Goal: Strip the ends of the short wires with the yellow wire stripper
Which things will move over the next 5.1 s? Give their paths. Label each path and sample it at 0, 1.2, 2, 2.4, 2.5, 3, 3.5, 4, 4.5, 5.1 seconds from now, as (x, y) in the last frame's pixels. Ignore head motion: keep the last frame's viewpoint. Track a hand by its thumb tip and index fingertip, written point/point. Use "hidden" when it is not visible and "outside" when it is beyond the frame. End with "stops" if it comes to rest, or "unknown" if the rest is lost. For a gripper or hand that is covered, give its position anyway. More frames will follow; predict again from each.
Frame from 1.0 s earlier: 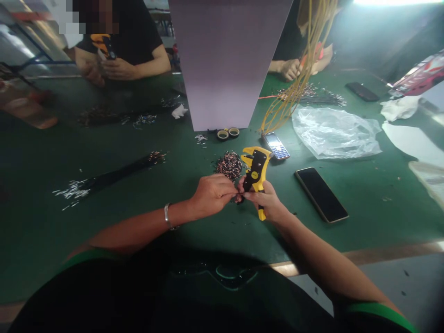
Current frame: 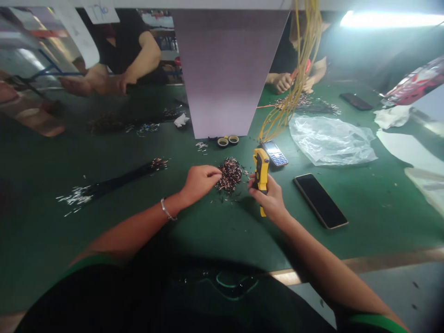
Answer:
yellow and black wire stripper: (262, 174) (256, 171) (233, 223) (252, 198) (258, 211) (251, 203) (245, 223) (238, 208) (228, 198) (247, 182)
left hand: (219, 176)/(222, 177) (205, 168)/(209, 165) stops
right hand: (250, 189)/(251, 179) (259, 180)/(263, 172) (243, 231)/(234, 219) (260, 209)/(255, 197) (266, 223)/(261, 210) (260, 214)/(256, 204) (256, 231)/(249, 219) (247, 218)/(242, 208) (237, 205)/(230, 197) (253, 192)/(253, 182)

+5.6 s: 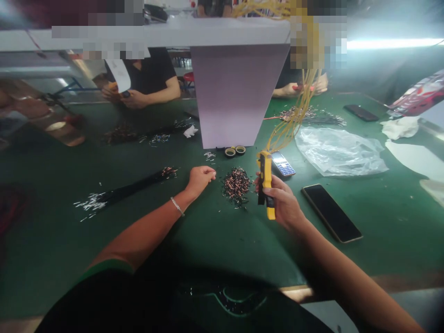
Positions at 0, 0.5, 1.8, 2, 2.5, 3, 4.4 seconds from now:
yellow and black wire stripper: (266, 180) (266, 181) (257, 197) (257, 196) (256, 198) (256, 198) (255, 203)
short black wire: hidden (222, 174) (230, 179) (232, 181) (233, 182) (233, 183) (231, 188)
left hand: (214, 173)/(215, 174) (222, 174)/(223, 175) (229, 181)/(231, 184) (229, 182)/(232, 185) (227, 184)/(233, 185) (227, 184)/(234, 184) (221, 191)/(232, 188)
right hand: (264, 189)/(257, 177) (264, 202)/(255, 180) (257, 221)/(242, 201) (258, 223)/(242, 202) (257, 224)/(241, 203) (256, 223)/(241, 203) (254, 228)/(241, 210)

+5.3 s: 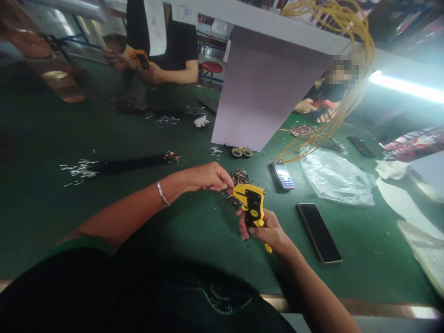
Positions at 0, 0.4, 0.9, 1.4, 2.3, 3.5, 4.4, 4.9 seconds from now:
short black wire: (233, 190) (233, 188) (231, 182) (232, 179) (234, 180) (234, 182) (237, 186) (236, 187)
left hand: (223, 190)/(235, 192) (225, 189)/(233, 192) (229, 184)/(230, 184) (230, 180)/(230, 180) (231, 180)/(230, 181) (229, 184)/(234, 183) (233, 188)/(237, 186) (230, 189)/(236, 186)
right hand: (246, 231)/(240, 215) (244, 227)/(240, 217) (239, 226)/(240, 218) (238, 223)/(240, 217) (240, 220)/(243, 214) (250, 229)/(244, 213) (249, 233)/(243, 216) (246, 232)/(243, 219)

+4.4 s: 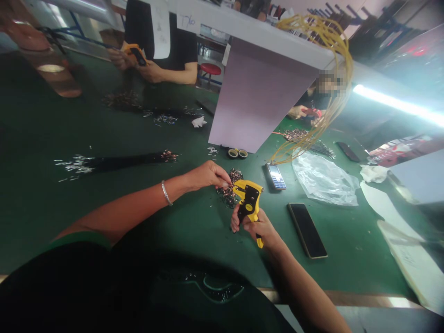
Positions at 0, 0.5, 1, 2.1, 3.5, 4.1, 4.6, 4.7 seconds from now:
yellow and black wire stripper: (249, 206) (249, 207) (245, 208) (240, 203) (256, 196) (261, 194) stops
short black wire: (232, 185) (232, 186) (229, 185) (226, 182) (230, 190) (236, 203) (240, 208) (240, 208)
left hand: (228, 187)/(232, 185) (226, 188)/(231, 185) (224, 186)/(230, 185) (221, 182)/(226, 182) (229, 190)/(228, 191) (232, 204)/(234, 207) (235, 212)/(235, 217) (235, 213)/(235, 218)
right hand: (243, 229)/(237, 214) (240, 229)/(237, 217) (235, 224)/(237, 219) (233, 222)/(234, 212) (257, 196)/(255, 190) (242, 205)/(235, 206) (245, 207)/(241, 210) (246, 207)/(242, 212)

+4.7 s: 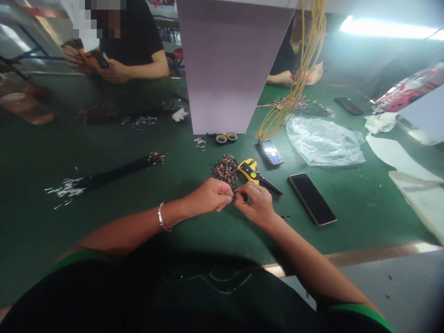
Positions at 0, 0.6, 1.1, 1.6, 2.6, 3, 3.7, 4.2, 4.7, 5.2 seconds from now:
yellow and black wire stripper: (255, 176) (255, 176) (255, 176) (255, 176) (255, 176) (254, 175) (258, 176) (263, 171) (261, 173) (249, 185)
short black wire: (234, 194) (234, 195) (233, 193) (235, 195) (234, 191) (226, 180) (219, 169) (217, 167) (215, 164) (219, 166)
left hand: (229, 200)/(230, 205) (229, 201)/(229, 205) (230, 194)/(228, 199) (233, 194)/(230, 199) (229, 194)/(230, 200) (224, 181)/(224, 183) (218, 169)/(216, 171) (217, 168)/(215, 170) (216, 166)/(215, 168) (218, 170)/(219, 170)
right hand: (240, 192)/(237, 198) (241, 194)/(238, 198) (239, 193)/(238, 195) (238, 198)/(238, 198) (239, 194)/(237, 197) (251, 180)/(254, 167) (257, 175)/(259, 165) (262, 179)/(259, 169) (261, 189)/(253, 169) (249, 212)/(234, 186)

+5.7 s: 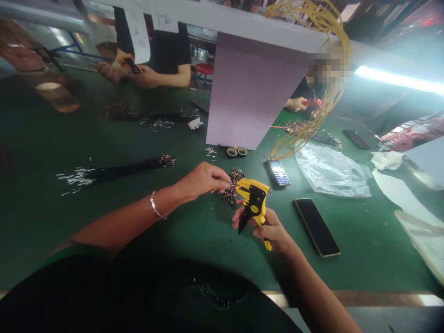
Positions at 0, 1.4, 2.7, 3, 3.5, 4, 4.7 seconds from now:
yellow and black wire stripper: (255, 207) (250, 213) (245, 212) (245, 211) (243, 206) (260, 201) (258, 200)
short black wire: (233, 184) (232, 190) (228, 189) (230, 187) (223, 185) (230, 185) (231, 183)
left hand: (230, 186)/(232, 187) (228, 194)/(233, 194) (222, 190)/(230, 192) (223, 188)/(231, 189) (222, 186)/(228, 187) (227, 187)/(230, 188) (230, 186)/(229, 182)
right hand: (252, 234)/(239, 204) (246, 233)/(235, 210) (234, 226)/(237, 223) (234, 225)/(238, 222) (236, 224)/(239, 217) (248, 218)/(248, 205) (250, 220)/(246, 205)

